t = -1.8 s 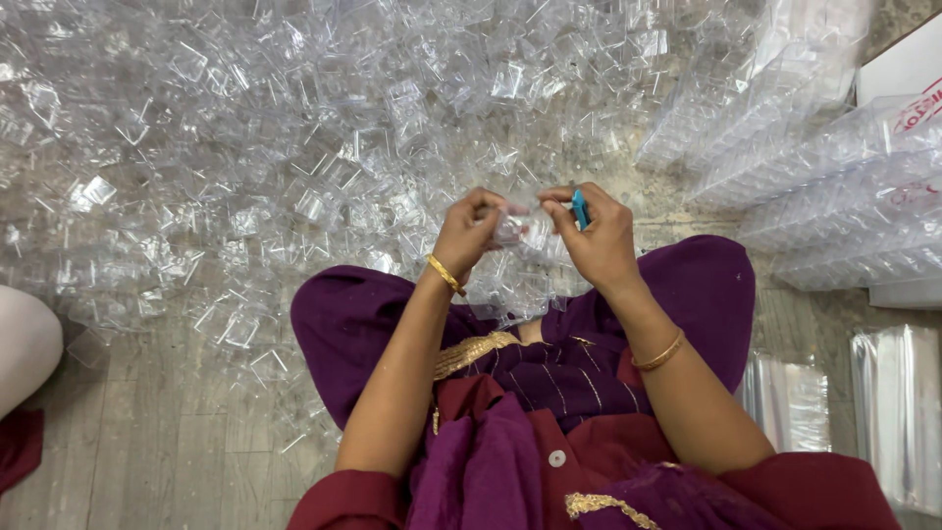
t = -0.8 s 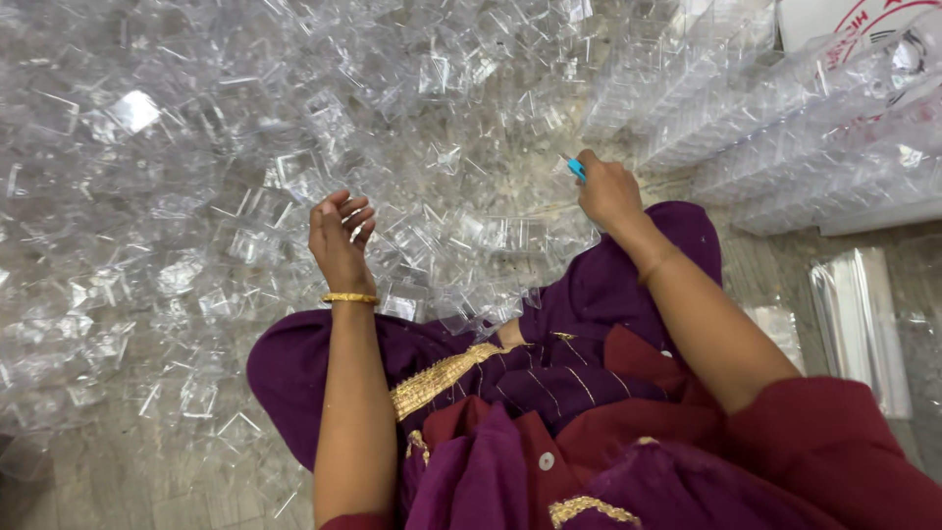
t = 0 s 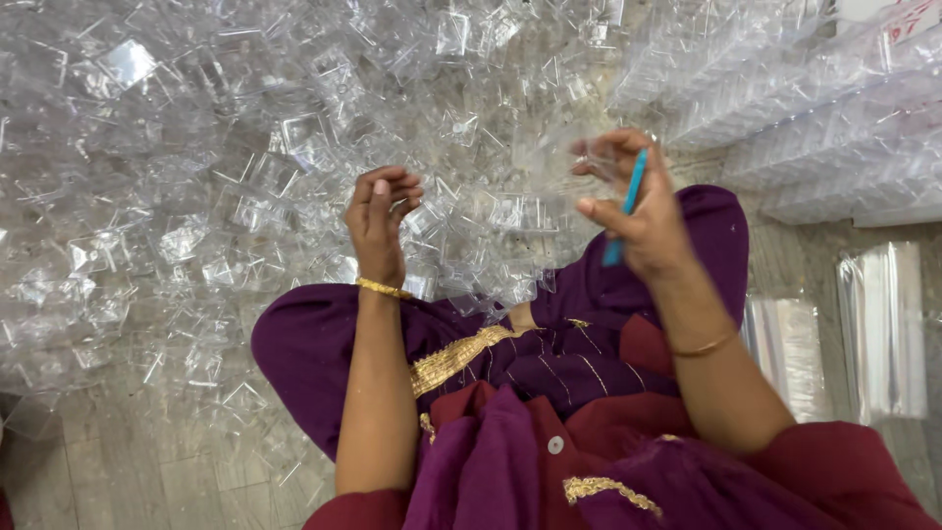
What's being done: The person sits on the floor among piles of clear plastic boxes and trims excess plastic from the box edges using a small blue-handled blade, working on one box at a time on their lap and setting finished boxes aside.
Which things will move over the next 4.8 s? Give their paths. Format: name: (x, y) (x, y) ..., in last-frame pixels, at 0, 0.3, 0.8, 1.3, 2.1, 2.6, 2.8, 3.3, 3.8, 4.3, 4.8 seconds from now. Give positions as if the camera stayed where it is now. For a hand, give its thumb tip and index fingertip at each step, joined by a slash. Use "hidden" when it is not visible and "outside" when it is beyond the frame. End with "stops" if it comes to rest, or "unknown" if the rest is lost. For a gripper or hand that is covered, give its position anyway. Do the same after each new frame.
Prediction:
blue-handled blade: (629, 203) (522, 219) (488, 218) (495, 199) (500, 204) (471, 263) (509, 200) (483, 215) (456, 251) (482, 179) (478, 225)
clear plastic box: (567, 166) (449, 197) (447, 187) (457, 196) (442, 200) (434, 198) (438, 195) (414, 201) (415, 198) (434, 192) (412, 208)
left hand: (383, 183)/(401, 173) (437, 225)/(437, 172) (409, 194)/(426, 165) (440, 222)/(425, 157) (405, 170)/(430, 182) (402, 170)/(430, 181) (401, 170)/(429, 175) (372, 175)/(400, 172) (373, 178)/(403, 174) (410, 200)/(425, 166) (364, 184)/(390, 176)
right hand: (574, 214)/(598, 148) (471, 238)/(491, 176) (444, 242)/(470, 170) (449, 228)/(469, 160) (484, 197)/(479, 178) (462, 257)/(462, 245) (481, 206)/(482, 203) (462, 207)/(455, 198) (435, 253)/(439, 253) (451, 180)/(452, 166) (460, 224)/(462, 221)

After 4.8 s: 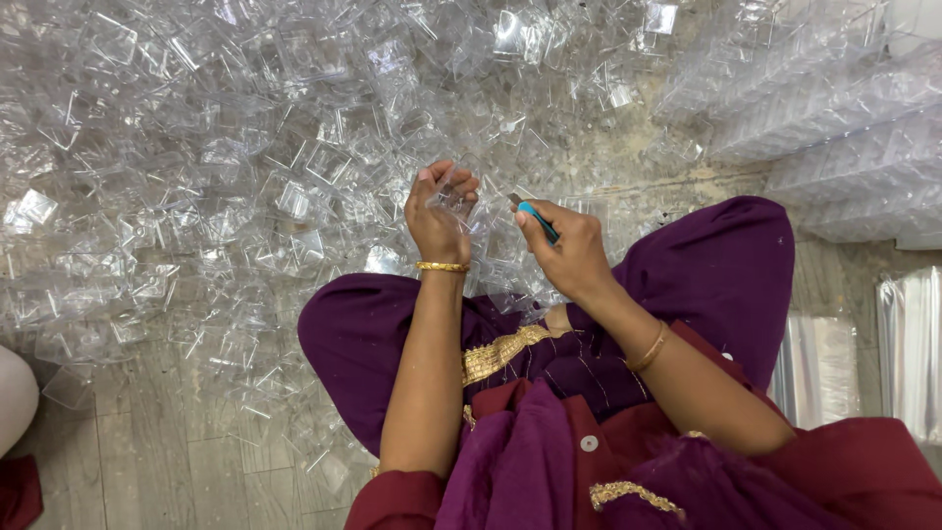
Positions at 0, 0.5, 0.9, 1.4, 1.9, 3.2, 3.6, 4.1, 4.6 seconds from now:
blue-handled blade: (537, 219) (535, 205) (545, 175) (494, 269) (551, 217) (623, 190) (643, 214) (596, 208) (540, 212)
clear plastic box: (462, 200) (471, 183) (462, 198) (455, 201) (487, 209) (688, 143) stops
left hand: (420, 173)/(445, 168) (430, 170)/(450, 153) (429, 171)/(456, 171) (421, 179)/(443, 183) (448, 188)/(467, 184) (444, 189)/(459, 164) (437, 193)/(457, 170) (449, 190)/(472, 182) (470, 194)/(483, 187)
right hand: (521, 217)/(519, 214) (516, 200)/(514, 197) (521, 181)/(523, 156) (479, 262)/(479, 244) (516, 218)/(513, 183) (614, 218)/(622, 177) (637, 245)/(645, 209) (570, 222)/(582, 220) (512, 233)/(529, 204)

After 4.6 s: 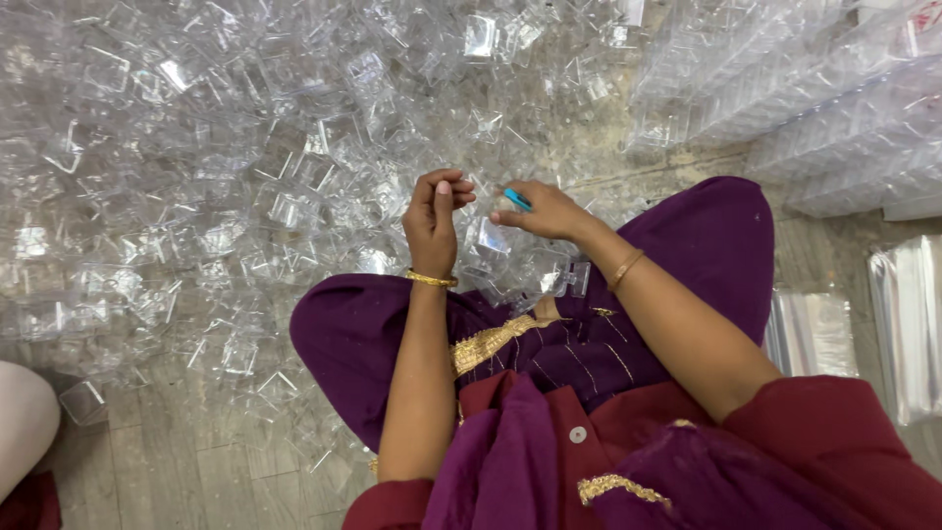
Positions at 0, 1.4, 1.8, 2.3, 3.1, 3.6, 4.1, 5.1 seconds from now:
blue-handled blade: (518, 200) (567, 181) (550, 206) (553, 192) (588, 184) (538, 208) (522, 188) (551, 184)
clear plastic box: (508, 224) (503, 164) (502, 167) (506, 197) (537, 209) (463, 188) (470, 190) (489, 169)
left hand: (441, 184)/(455, 176) (484, 189)/(482, 156) (478, 190)/(482, 160) (491, 201)/(492, 194) (507, 204)/(500, 193) (432, 169)/(446, 164) (441, 171)/(464, 176) (446, 174)/(446, 162)
right hand: (491, 222)/(507, 194) (550, 180)/(546, 168) (528, 199)/(532, 198) (537, 196)/(531, 173) (568, 189)/(576, 182) (519, 193)/(513, 188) (481, 214)/(522, 196) (512, 194)/(533, 166)

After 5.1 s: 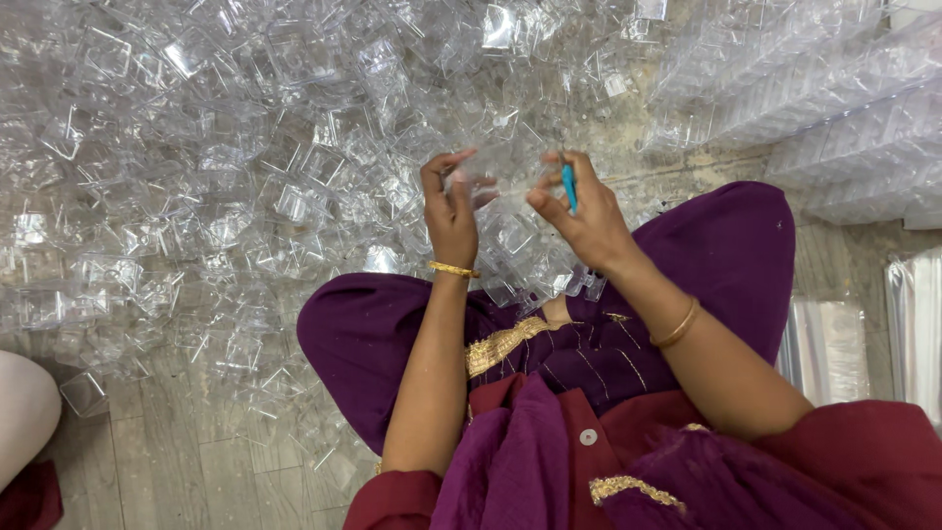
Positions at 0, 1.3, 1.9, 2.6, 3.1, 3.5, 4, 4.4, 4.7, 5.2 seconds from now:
blue-handled blade: (570, 188) (572, 175) (558, 196) (541, 198) (530, 184) (578, 201) (697, 150) (573, 184) (611, 174) (524, 174)
clear plastic box: (505, 171) (511, 168) (493, 152) (469, 166) (479, 167) (531, 184) (676, 140) stops
clear plastic box: hidden hidden hidden hidden hidden hidden hidden (551, 187) (539, 146) (478, 161)
left hand: (460, 174)/(460, 161) (488, 180)/(475, 143) (471, 179)/(469, 146) (465, 175)/(460, 152) (472, 193)/(468, 152) (509, 204)/(491, 159) (463, 193)/(470, 166) (464, 187)/(471, 159) (464, 179)/(461, 150) (467, 184)/(458, 137)
right hand: (530, 198)/(551, 169) (529, 198)/(539, 141) (539, 195)/(539, 159) (525, 195)/(520, 187) (500, 187)/(511, 175) (554, 200)/(550, 188) (696, 141)/(690, 136) (569, 191)/(574, 179) (576, 150)/(568, 141) (500, 182)/(507, 171)

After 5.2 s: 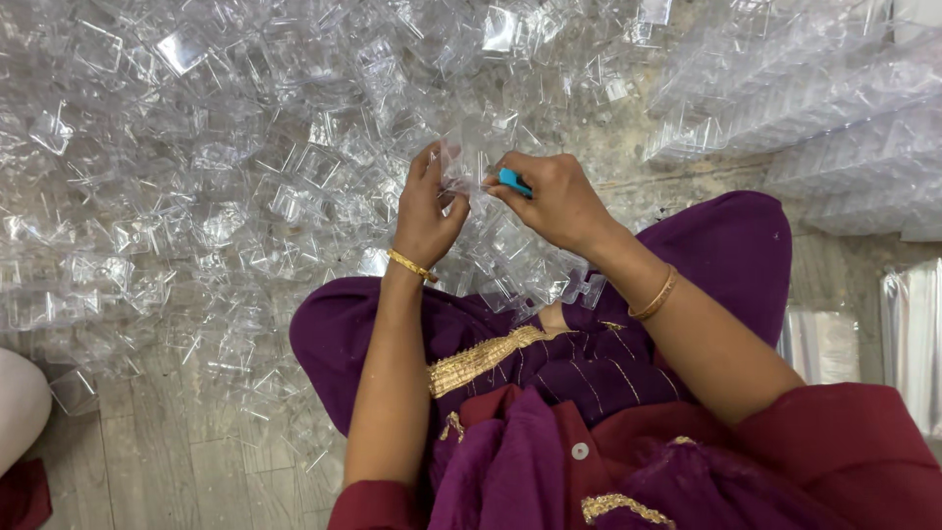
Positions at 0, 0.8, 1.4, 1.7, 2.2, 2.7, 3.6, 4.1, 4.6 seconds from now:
blue-handled blade: (515, 183) (521, 168) (531, 199) (548, 158) (527, 198) (560, 206) (504, 252) (535, 208) (517, 265)
clear plastic box: (469, 168) (471, 165) (454, 157) (477, 182) (474, 183) (483, 165) (445, 197) (452, 198) (468, 196)
left hand: (459, 190)/(450, 142) (455, 169)/(438, 138) (455, 174)/(430, 141) (482, 200)/(479, 161) (474, 200)/(471, 161) (462, 180)/(445, 139) (407, 172)/(426, 163) (425, 172)/(447, 169) (450, 174)/(472, 178)
right hand: (491, 191)/(498, 180) (472, 195)/(524, 184) (497, 199)/(529, 216) (506, 222)/(555, 175) (502, 209)/(541, 210) (526, 171)/(523, 192) (484, 243)/(484, 233) (510, 207)/(507, 202) (514, 262)/(515, 249)

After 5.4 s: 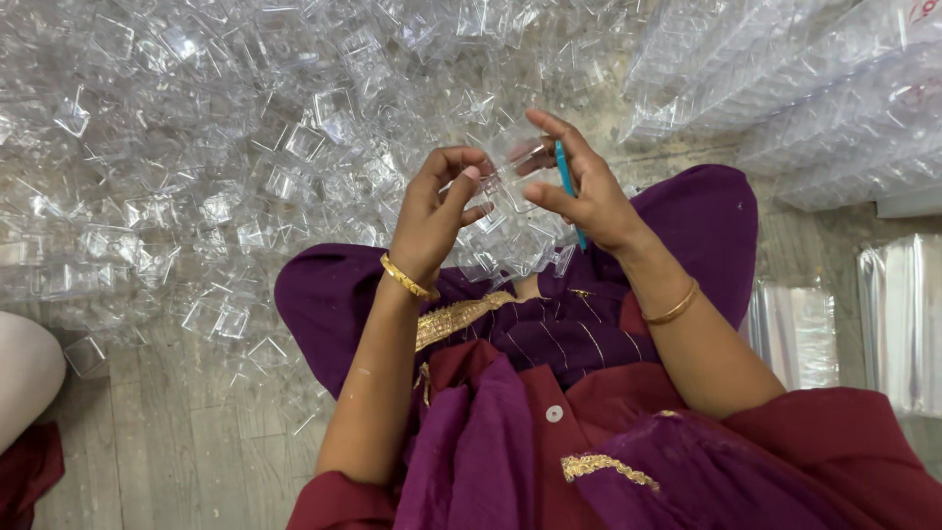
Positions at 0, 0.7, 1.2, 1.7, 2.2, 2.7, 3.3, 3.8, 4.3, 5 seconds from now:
blue-handled blade: (568, 188) (572, 231) (566, 230) (571, 226) (572, 192) (694, 103) (610, 120) (608, 164) (568, 190) (566, 218)
clear plastic box: (509, 171) (514, 173) (522, 185) (510, 182) (538, 186) (655, 91) hidden hidden hidden hidden
clear plastic box: hidden hidden hidden hidden hidden hidden hidden (541, 157) (503, 178) (511, 186)
left hand: (471, 170)/(477, 156) (474, 171)/(470, 153) (484, 165)/(488, 164) (457, 158)/(467, 151) (508, 164)/(509, 153) (390, 141)/(414, 151) (401, 142)/(424, 152) (498, 180)/(490, 135) (473, 189)/(476, 167) (484, 178)/(480, 161)
right hand: (529, 192)/(533, 116) (543, 196)/(552, 163) (521, 217)/(540, 160) (502, 229)/(549, 154) (527, 230)/(547, 148) (675, 91)/(656, 55) (613, 133)/(614, 107) (574, 164)/(578, 136) (527, 188)/(531, 161) (547, 168)/(522, 178)

